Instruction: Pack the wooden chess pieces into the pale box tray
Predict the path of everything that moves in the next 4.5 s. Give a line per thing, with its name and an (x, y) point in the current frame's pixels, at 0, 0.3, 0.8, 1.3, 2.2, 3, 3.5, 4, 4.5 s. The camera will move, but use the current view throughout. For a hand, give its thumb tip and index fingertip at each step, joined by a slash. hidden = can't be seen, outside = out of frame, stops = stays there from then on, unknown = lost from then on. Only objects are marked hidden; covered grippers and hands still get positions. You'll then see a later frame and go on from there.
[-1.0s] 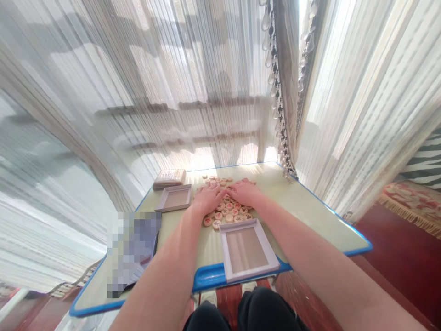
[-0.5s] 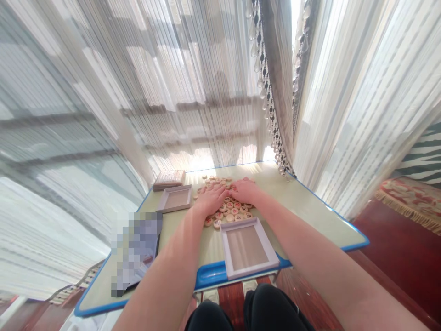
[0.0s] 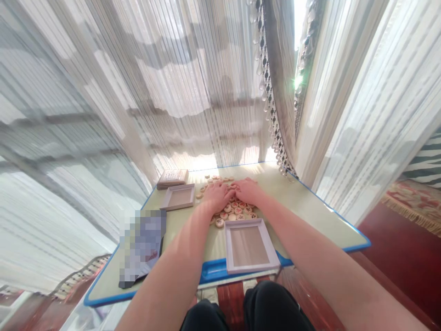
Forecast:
left hand: (233, 191)/(228, 187) (224, 189)/(224, 192) (224, 191)/(224, 191) (224, 192)/(223, 194) (217, 189)/(222, 186) (214, 192)/(220, 188) stops
right hand: (234, 191)/(232, 186) (229, 191)/(232, 191) (228, 189)/(230, 189) (231, 189)/(231, 192) (243, 184)/(240, 179) (226, 197)/(223, 197) (228, 197)/(224, 196) (227, 196)/(223, 195) (230, 190)/(224, 192)

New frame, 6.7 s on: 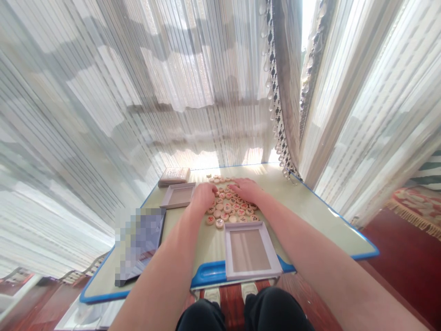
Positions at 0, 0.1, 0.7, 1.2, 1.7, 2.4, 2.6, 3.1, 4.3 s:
left hand: (212, 193)/(217, 192) (214, 192)/(216, 191) (213, 193)/(219, 192) (207, 193)/(215, 187) (201, 205)/(205, 200) (217, 208)/(216, 210) (218, 207)/(216, 209) (213, 201)/(214, 204) (211, 206)/(211, 206)
right hand: (230, 186)/(231, 179) (230, 185)/(231, 179) (231, 186)/(232, 180) (232, 186)/(232, 187) (226, 199)/(224, 196) (225, 202)/(225, 203) (225, 200)/(224, 204) (220, 213)/(221, 214) (226, 212)/(224, 212)

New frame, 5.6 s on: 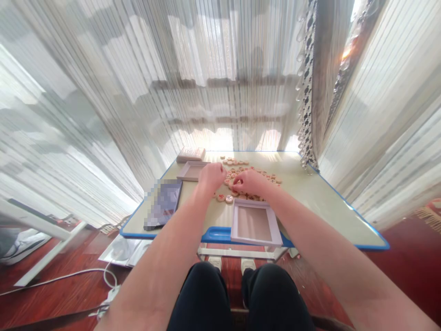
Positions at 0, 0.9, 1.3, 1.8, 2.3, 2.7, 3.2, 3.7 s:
left hand: (222, 169)/(221, 173) (221, 174)/(222, 177) (218, 177)/(219, 177) (216, 182)/(222, 182) (219, 180)/(218, 182) (219, 182)/(220, 183) (218, 183)/(222, 181) (225, 183)/(224, 183)
right hand: (233, 187)/(235, 187) (237, 187)/(233, 188) (242, 197)/(244, 195) (242, 194)/(242, 192) (243, 192)/(249, 196) (237, 197)/(235, 195) (251, 177)/(247, 177) (249, 172)/(249, 174)

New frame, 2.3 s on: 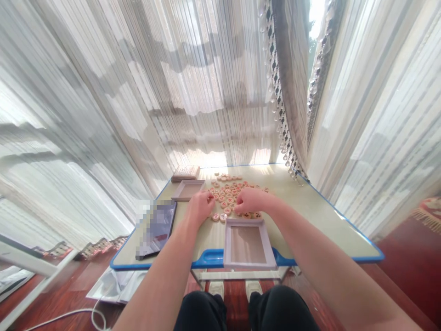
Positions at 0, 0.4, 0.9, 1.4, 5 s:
left hand: (214, 199)/(214, 201) (215, 201)/(216, 202) (214, 203)/(218, 200) (221, 202)/(220, 202) (215, 196)/(221, 193)
right hand: (238, 210)/(245, 214) (233, 216)/(231, 214) (245, 193)/(243, 194) (244, 188)/(244, 190) (268, 189)/(264, 187)

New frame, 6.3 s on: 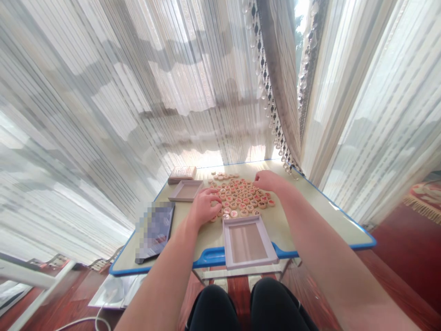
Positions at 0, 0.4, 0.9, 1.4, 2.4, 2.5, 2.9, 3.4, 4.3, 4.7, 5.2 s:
round wooden chess piece: hidden hidden hidden hidden hidden hidden (225, 194) (223, 193) (238, 204) (236, 222) (234, 225)
left hand: (218, 205)/(222, 206) (217, 198)/(218, 200) (215, 198)/(215, 197) (214, 193)/(213, 185) (212, 195)/(214, 192) (212, 196)/(214, 192) (221, 198)/(223, 192) (215, 199)/(218, 194) (226, 211)/(224, 216) (221, 214)/(223, 218) (220, 214)/(223, 219)
right hand: (255, 185)/(255, 184) (256, 217)/(253, 212) (256, 215)/(256, 210) (256, 218)/(255, 212) (235, 217)/(237, 213) (230, 207)/(235, 206) (228, 200)/(223, 194) (225, 200)/(222, 194) (239, 214)/(236, 206) (238, 228)/(238, 220) (235, 226)/(236, 221)

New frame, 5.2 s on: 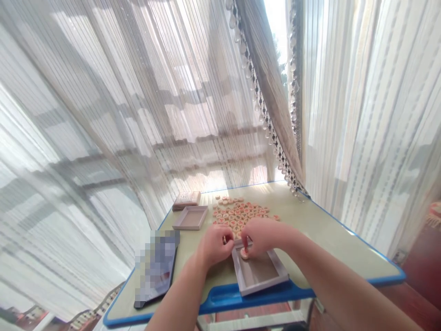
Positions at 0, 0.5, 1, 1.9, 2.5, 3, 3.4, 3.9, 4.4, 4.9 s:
left hand: (229, 241)/(233, 247) (230, 240)/(234, 245) (231, 241)/(232, 246) (232, 240)/(230, 246) (232, 239)/(231, 247) (232, 239)/(231, 247) (232, 239)/(231, 246) (230, 225)/(230, 216) (240, 197)/(242, 194) (239, 208)/(242, 205)
right hand: (247, 256)/(247, 249) (247, 255)/(248, 247) (247, 255)/(247, 251) (246, 251)/(244, 252) (244, 251)/(245, 252) (244, 251)/(243, 250) (244, 247)/(241, 245) (250, 229)/(249, 230) (254, 218)/(253, 220) (257, 217)/(255, 217)

